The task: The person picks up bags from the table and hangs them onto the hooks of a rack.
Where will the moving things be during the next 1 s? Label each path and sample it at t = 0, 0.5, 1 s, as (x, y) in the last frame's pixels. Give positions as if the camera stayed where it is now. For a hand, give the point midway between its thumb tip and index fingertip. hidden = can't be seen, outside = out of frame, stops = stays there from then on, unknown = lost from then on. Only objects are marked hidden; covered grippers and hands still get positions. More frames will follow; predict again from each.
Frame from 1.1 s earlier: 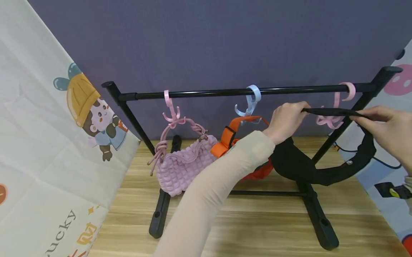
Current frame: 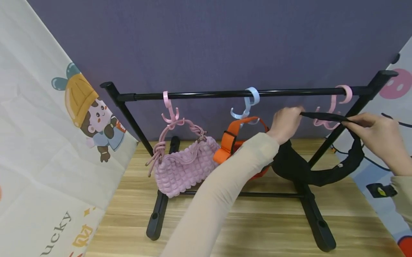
left hand: (309, 114) (310, 119) (311, 126)

